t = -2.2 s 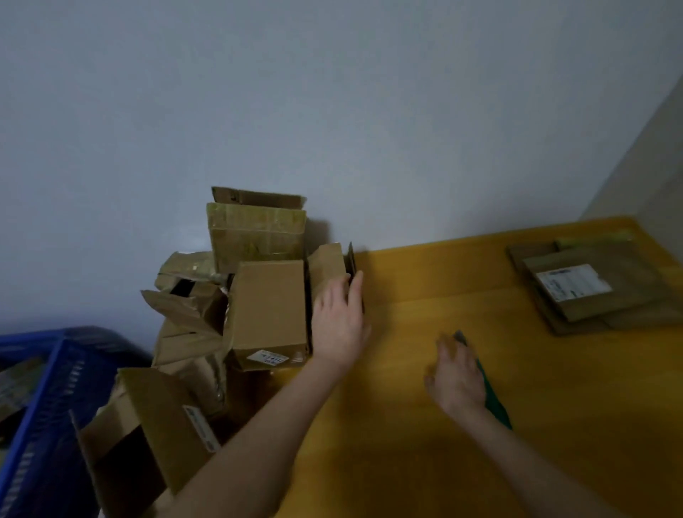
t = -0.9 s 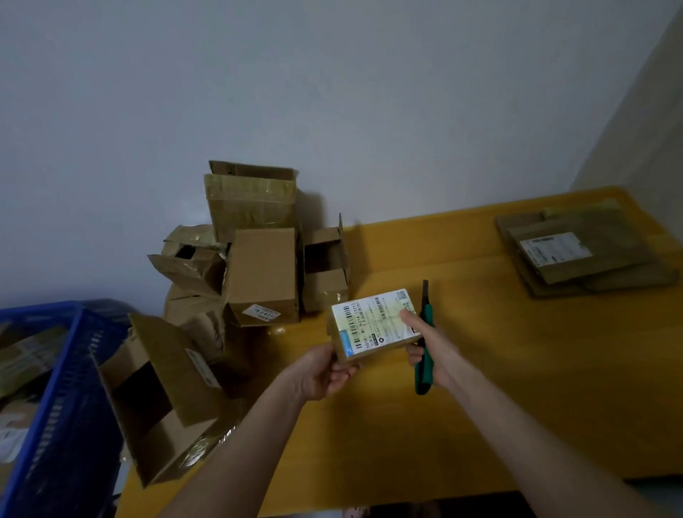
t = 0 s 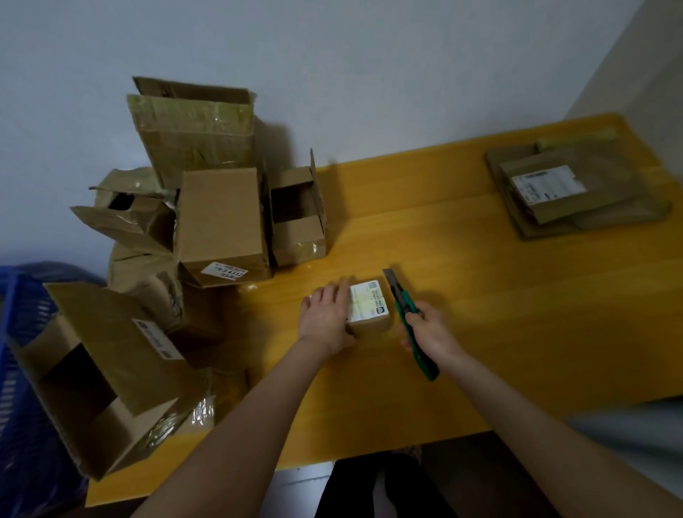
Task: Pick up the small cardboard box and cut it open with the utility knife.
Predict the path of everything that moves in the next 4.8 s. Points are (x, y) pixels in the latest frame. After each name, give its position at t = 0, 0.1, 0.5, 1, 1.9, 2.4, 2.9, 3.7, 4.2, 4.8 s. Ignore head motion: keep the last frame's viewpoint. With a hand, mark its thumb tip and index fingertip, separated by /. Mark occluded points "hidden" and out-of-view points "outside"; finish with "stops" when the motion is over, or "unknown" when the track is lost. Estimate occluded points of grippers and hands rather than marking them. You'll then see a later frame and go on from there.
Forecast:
small cardboard box with white and blue label: (356, 307) (352, 303) (352, 308) (353, 314) (351, 317) (351, 312) (320, 326) (323, 322) stops
green utility knife: (412, 326) (420, 330) (425, 332) (429, 331) (432, 354) (435, 363) (366, 347) (363, 317) (384, 354) (394, 359)
left hand: (351, 336)/(344, 276) (347, 330)/(338, 270) (353, 338)/(339, 277) (351, 344)/(340, 282) (349, 343)/(339, 286) (349, 341)/(336, 286) (321, 325)/(285, 290) (311, 349)/(316, 285) (311, 342)/(312, 285) (314, 343)/(311, 287)
right hand: (407, 313)/(402, 309) (412, 319)/(409, 306) (416, 328)/(412, 300) (419, 331)/(410, 301) (419, 350)/(413, 317) (420, 355)/(417, 323) (359, 328)/(361, 334) (361, 303)/(363, 305) (380, 345)/(382, 314) (382, 354)/(382, 321)

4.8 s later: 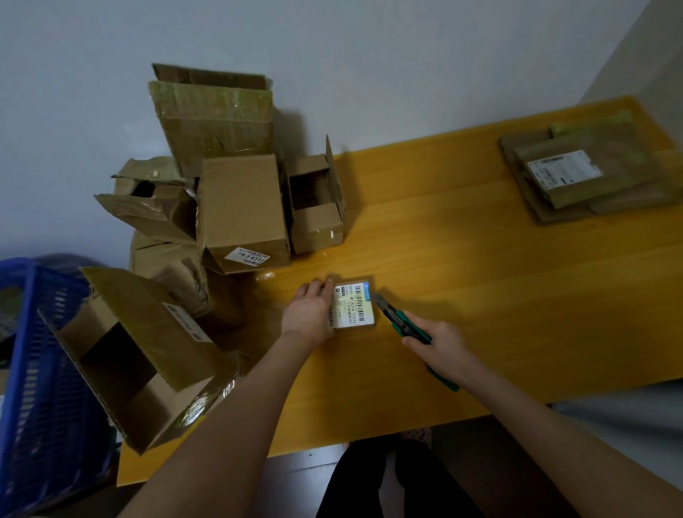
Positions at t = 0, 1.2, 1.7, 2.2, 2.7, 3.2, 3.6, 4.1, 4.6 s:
small cardboard box with white and blue label: (344, 305) (344, 321) (350, 317) (353, 307) (355, 302) (355, 300) (355, 303) (361, 304) (334, 287)
green utility knife: (416, 341) (378, 308) (381, 309) (396, 311) (388, 313) (381, 306) (375, 309) (380, 317) (406, 363)
left hand: (334, 328)/(329, 273) (337, 320)/(316, 310) (342, 311)/(321, 304) (340, 304)/(333, 294) (345, 298)/(332, 286) (348, 294)/(332, 285) (348, 295)/(335, 292) (350, 294)/(339, 288) (325, 285)/(319, 289)
right hand: (403, 337)/(401, 305) (368, 298)/(371, 304) (374, 299)/(377, 302) (391, 307)/(388, 301) (384, 317)/(383, 276) (381, 311)/(383, 272) (382, 320)/(379, 284) (389, 330)/(386, 305) (406, 365)/(396, 345)

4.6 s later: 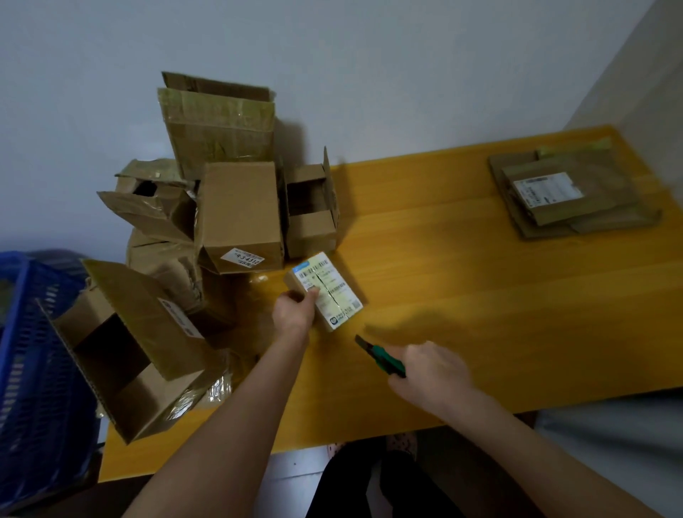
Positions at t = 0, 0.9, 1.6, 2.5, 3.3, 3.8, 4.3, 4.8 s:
small cardboard box with white and blue label: (326, 290) (347, 300) (366, 293) (363, 295) (362, 289) (359, 282) (372, 253) (374, 222)
green utility knife: (391, 364) (424, 303) stops
left hand: (317, 288)/(310, 292) (341, 290)/(319, 282) (341, 287)/(329, 278) (324, 276)/(326, 275) (344, 261)/(317, 234) (330, 286)/(320, 272) (299, 223)/(320, 235) (336, 215)/(317, 169)
right hand: (390, 367)/(382, 348) (336, 309)/(355, 283) (390, 289)/(397, 294) (395, 297)/(392, 298) (398, 267)/(399, 268) (404, 268)/(401, 280) (420, 256)/(409, 252) (423, 221)/(419, 191)

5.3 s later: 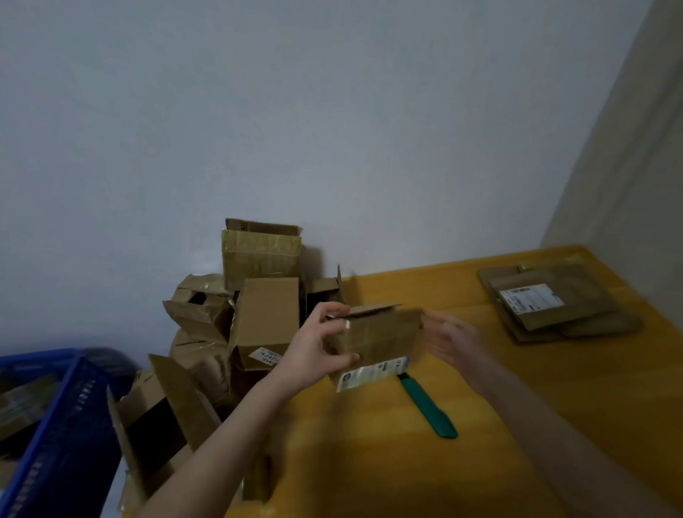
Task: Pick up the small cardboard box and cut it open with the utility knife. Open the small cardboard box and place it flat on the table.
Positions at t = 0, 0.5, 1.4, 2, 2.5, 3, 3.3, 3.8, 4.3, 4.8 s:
small cardboard box with white and blue label: (374, 345) (385, 336) (376, 351) (393, 394) (346, 447) (338, 459) (337, 457) (336, 454) (397, 415) (499, 389)
left hand: (359, 356)/(357, 341) (367, 372)/(372, 367) (354, 358)/(352, 340) (343, 403)/(361, 380) (333, 437)/(331, 403) (340, 461)/(331, 429) (340, 462)/(332, 427) (338, 458)/(332, 419) (353, 411)/(351, 410) (482, 383)/(480, 385)
right hand: (430, 327)/(420, 314) (403, 335)/(405, 324) (420, 345)/(417, 358) (406, 373)/(405, 378) (351, 429)/(364, 421) (344, 453)/(347, 425) (345, 450)/(347, 423) (366, 458)/(383, 438) (456, 424)/(452, 421) (584, 396)/(580, 389)

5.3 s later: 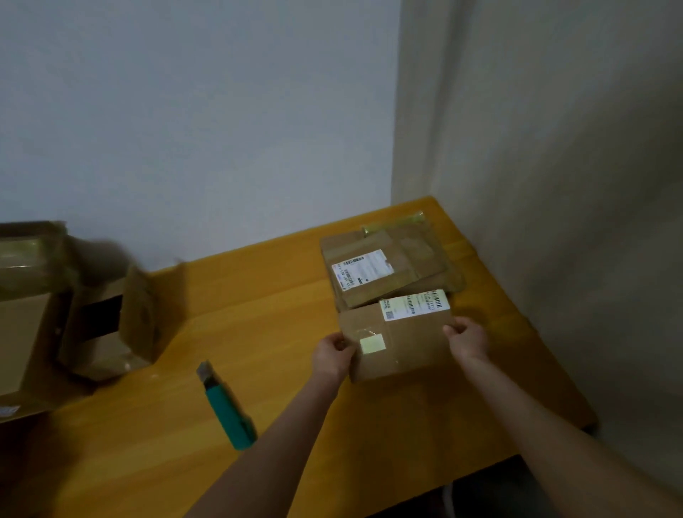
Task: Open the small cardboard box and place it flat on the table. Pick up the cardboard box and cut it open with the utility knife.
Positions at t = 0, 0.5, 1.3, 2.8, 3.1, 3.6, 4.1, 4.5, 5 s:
small cardboard box with white and blue label: (399, 335) (409, 247) (413, 248) (404, 235) stops
medium oblong cardboard box with white label: outside outside outside outside outside outside outside outside (126, 440)
left hand: (352, 348)/(348, 339) (377, 260)/(373, 252) (324, 327)/(310, 305) (236, 393)/(220, 353) (65, 513)/(57, 457) outside outside outside outside
right hand: (447, 329)/(449, 323) (431, 259)/(444, 238) (408, 287)/(401, 249) (271, 353)/(270, 310) (140, 448)/(141, 395) outside outside outside (68, 504)/(74, 436)

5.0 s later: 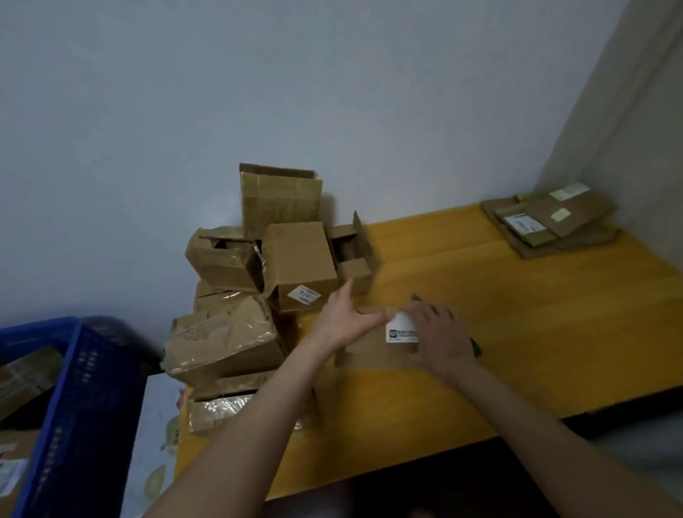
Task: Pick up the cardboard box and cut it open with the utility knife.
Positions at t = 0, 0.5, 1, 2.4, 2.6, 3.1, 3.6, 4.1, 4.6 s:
green utility knife: (473, 345) (473, 345) (473, 345) (433, 323) (421, 310) (417, 339) (435, 364) (444, 374) (452, 386)
medium oblong cardboard box with white label: (386, 336) (374, 362) (378, 372) (365, 372) (360, 359) (354, 355) (352, 357) stops
left hand: (394, 312)/(353, 277) (378, 386)/(362, 330) (386, 397)/(365, 335) (377, 393)/(365, 329) (372, 375)/(364, 317) (357, 374)/(349, 317) (357, 380)/(343, 317) stops
right hand: (401, 353)/(400, 307) (390, 399)/(385, 360) (398, 390)/(386, 332) (441, 338)/(444, 323) (419, 322)/(419, 315) (409, 336)/(411, 335) (429, 353)/(428, 336) (432, 367)/(429, 344) (439, 382)/(432, 356)

